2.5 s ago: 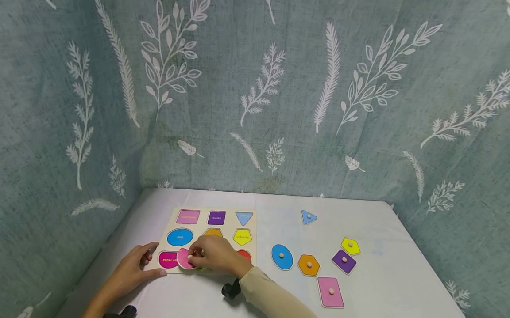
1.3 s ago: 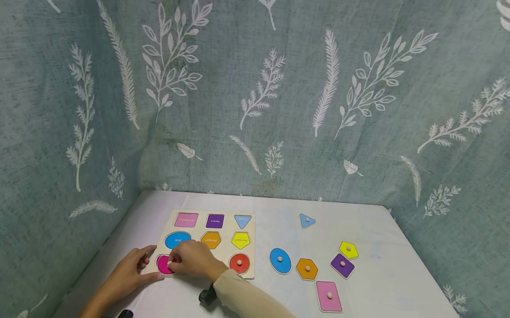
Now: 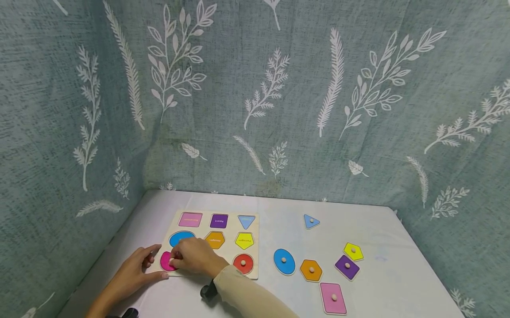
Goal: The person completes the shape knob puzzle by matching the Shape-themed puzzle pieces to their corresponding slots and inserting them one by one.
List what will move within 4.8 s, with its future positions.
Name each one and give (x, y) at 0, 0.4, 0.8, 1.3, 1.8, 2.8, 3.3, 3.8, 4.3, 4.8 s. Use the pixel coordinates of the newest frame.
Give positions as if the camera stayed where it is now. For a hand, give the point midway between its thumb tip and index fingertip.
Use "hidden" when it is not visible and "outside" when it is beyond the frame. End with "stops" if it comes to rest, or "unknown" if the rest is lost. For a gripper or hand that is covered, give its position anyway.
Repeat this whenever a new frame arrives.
right hand: (166, 259) (166, 260) (167, 261) (166, 261) (167, 261) (181, 252) (226, 238) (257, 240) (276, 243) (278, 257)

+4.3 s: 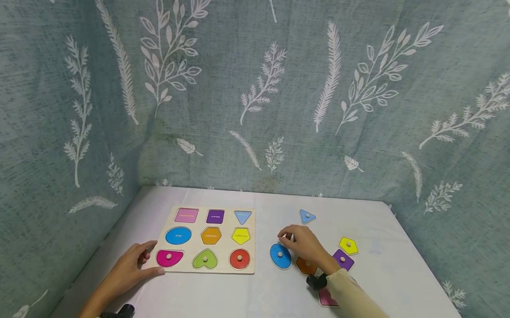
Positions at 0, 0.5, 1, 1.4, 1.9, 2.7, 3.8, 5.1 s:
blue oval puzzle piece: (280, 256) (280, 256) (280, 256) (280, 256) (280, 254) (279, 248) (265, 240) (237, 237)
right hand: (272, 238) (275, 252) (274, 255) (273, 254) (273, 254) (272, 248) (259, 239) (232, 237)

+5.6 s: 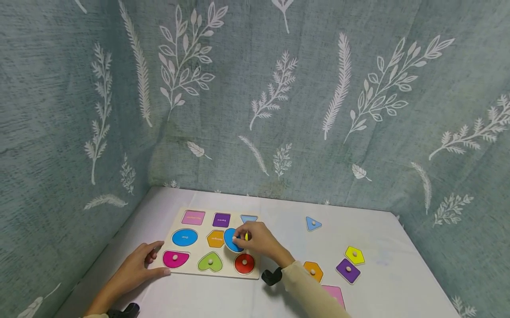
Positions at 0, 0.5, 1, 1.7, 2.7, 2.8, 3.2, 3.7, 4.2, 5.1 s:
blue oval puzzle piece: (233, 239) (223, 240) (213, 241) (198, 241) (187, 237) (186, 238) (182, 238) stops
right hand: (228, 240) (218, 240) (208, 240) (194, 240) (183, 236) (181, 236) (176, 237) (175, 235) (178, 235) (179, 237)

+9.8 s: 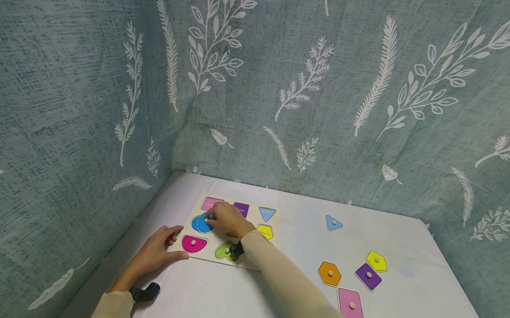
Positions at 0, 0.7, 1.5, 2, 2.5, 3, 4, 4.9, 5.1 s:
right hand: (200, 219) (202, 221) (199, 223) (216, 220) (256, 227) (294, 238) (324, 270) (327, 269) (325, 266)

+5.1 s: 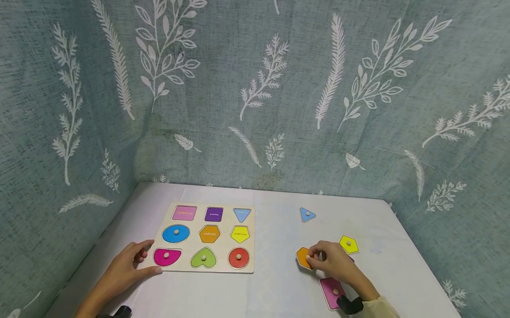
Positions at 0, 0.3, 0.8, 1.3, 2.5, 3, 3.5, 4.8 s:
orange hexagon puzzle piece: (306, 258) (303, 253) (294, 248) (283, 241) (256, 232) (242, 230) (230, 228) (208, 234)
right hand: (300, 258) (297, 254) (289, 248) (278, 241) (251, 232) (238, 230) (226, 229) (203, 234)

